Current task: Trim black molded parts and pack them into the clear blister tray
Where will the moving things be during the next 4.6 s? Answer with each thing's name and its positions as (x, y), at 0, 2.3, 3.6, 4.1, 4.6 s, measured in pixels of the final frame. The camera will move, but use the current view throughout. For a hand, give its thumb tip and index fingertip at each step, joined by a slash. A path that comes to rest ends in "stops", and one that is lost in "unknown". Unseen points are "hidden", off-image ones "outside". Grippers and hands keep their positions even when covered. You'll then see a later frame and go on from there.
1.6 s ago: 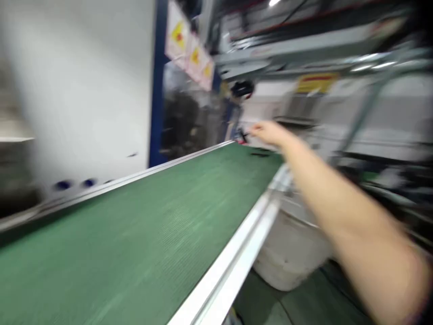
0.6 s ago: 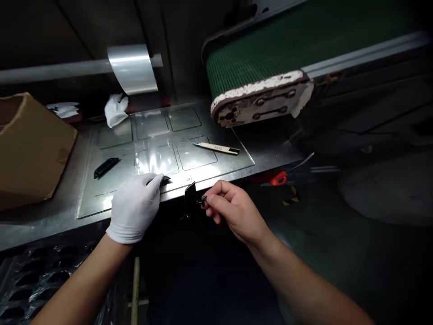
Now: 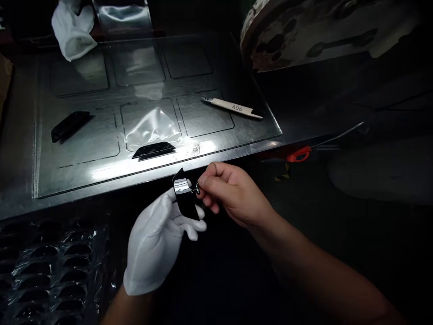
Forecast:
black molded part: (185, 195) (104, 214) (160, 223) (166, 224) (169, 218)
beige craft knife: (232, 107) (224, 100) (184, 229) (179, 193) (189, 183)
left hand: (170, 195)/(193, 189) (112, 210)/(131, 182) (154, 222)/(171, 196) (165, 228)/(178, 202) (171, 216)/(179, 196)
right hand: (196, 180)/(203, 186) (236, 99)/(231, 97) (195, 239)/(171, 227) (192, 199)/(174, 186) (202, 188)/(193, 183)

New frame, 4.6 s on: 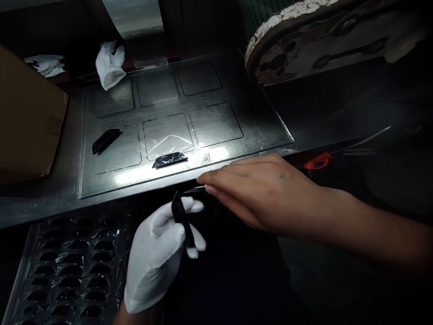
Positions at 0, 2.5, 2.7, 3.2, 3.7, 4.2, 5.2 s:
black molded part: (182, 219) (203, 201) (197, 204) (200, 214) (171, 225) (167, 203) (166, 145)
beige craft knife: (200, 189) (246, 117) stops
red air blow gun: (317, 162) hidden (269, 210) (325, 208) (315, 161) stops
left hand: (184, 218)/(191, 201) (208, 197)/(208, 198) (204, 202)/(203, 199) (202, 219)/(203, 204) (168, 242)/(162, 217) (181, 202)/(171, 187) (190, 186)/(192, 159)

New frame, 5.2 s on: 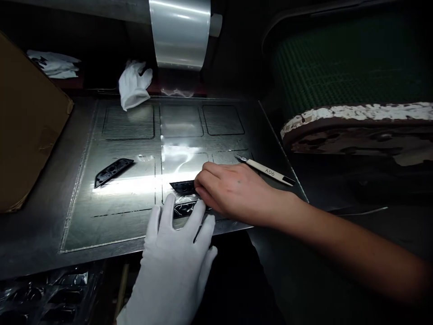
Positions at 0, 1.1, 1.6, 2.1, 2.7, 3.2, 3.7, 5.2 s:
black molded part: (185, 209) (187, 208) (187, 208) (178, 257) outside outside hidden hidden
beige craft knife: (267, 171) (190, 192) (271, 177) (261, 167) stops
left hand: (207, 245)/(213, 212) (173, 203)/(172, 190) (183, 213)/(187, 196) (202, 268)/(219, 273) outside outside outside unknown
right hand: (201, 187)/(202, 186) (201, 192)/(192, 192) (290, 184)/(277, 175) (275, 269)/(257, 257) outside outside/(143, 321) (199, 269)/(196, 268) unknown

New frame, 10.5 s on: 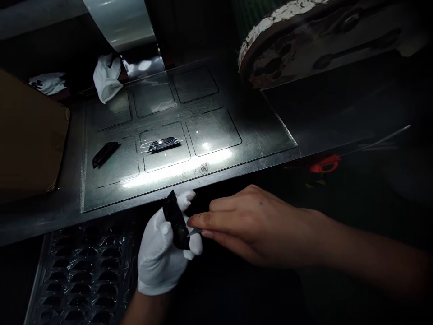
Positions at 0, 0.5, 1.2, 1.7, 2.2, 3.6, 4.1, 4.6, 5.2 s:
black molded part: (176, 220) (172, 226) (182, 228) (187, 226) (152, 213) (153, 230) (161, 204) (188, 208) (200, 210)
beige craft knife: (195, 228) (194, 233) (194, 205) (196, 197) (196, 212) (192, 226) (232, 128) (247, 126) (247, 126)
red air blow gun: (325, 164) (325, 164) (325, 164) (325, 164) (325, 164) (325, 164) (325, 164) (294, 160) (256, 235)
left hand: (168, 218)/(188, 199) (164, 224)/(185, 203) (182, 228)/(195, 207) (191, 224)/(202, 211) (147, 212)/(154, 200) (162, 230)/(156, 212) (154, 204)/(159, 189) unknown
right hand: (207, 233)/(189, 223) (204, 230)/(189, 222) (201, 205)/(195, 198) (210, 197)/(201, 193) (203, 218)/(204, 217) (207, 227)/(196, 221) (232, 129)/(223, 114) (285, 158)/(279, 154) (251, 238)/(261, 235)

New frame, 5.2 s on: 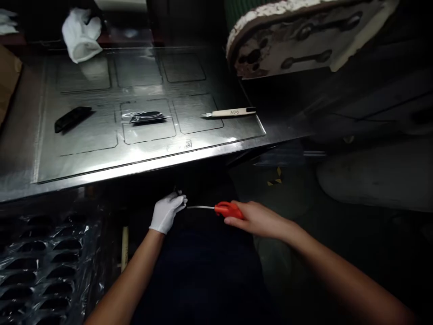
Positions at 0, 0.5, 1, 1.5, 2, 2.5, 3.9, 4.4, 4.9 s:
black molded part: (147, 118) (147, 118) (147, 118) (147, 118) (147, 118) (147, 118) (147, 118) (147, 118) (151, 161)
black molded part: (179, 195) (170, 197) (178, 198) (162, 182) (142, 168) (147, 112) (147, 131) stops
beige craft knife: (231, 113) (231, 113) (231, 113) (231, 113) (231, 113) hidden (137, 119) (226, 112) (244, 93)
red air blow gun: (229, 210) (234, 203) (299, 153) (282, 153) stops
left hand: (180, 194)/(181, 192) (180, 196)/(177, 192) (176, 190)/(178, 175) (164, 173)/(164, 159) (135, 158)/(129, 145) (105, 138)/(111, 123) (108, 125)/(114, 117) (120, 127)/(123, 122) (146, 141)/(162, 147)
right hand: (224, 213)/(232, 211) (235, 214)/(234, 210) (280, 157)/(283, 157) (214, 176)/(206, 169) (141, 145)/(142, 149) (150, 100)/(155, 103) (141, 120)/(144, 124) (234, 111)/(228, 113) (243, 139)/(234, 136)

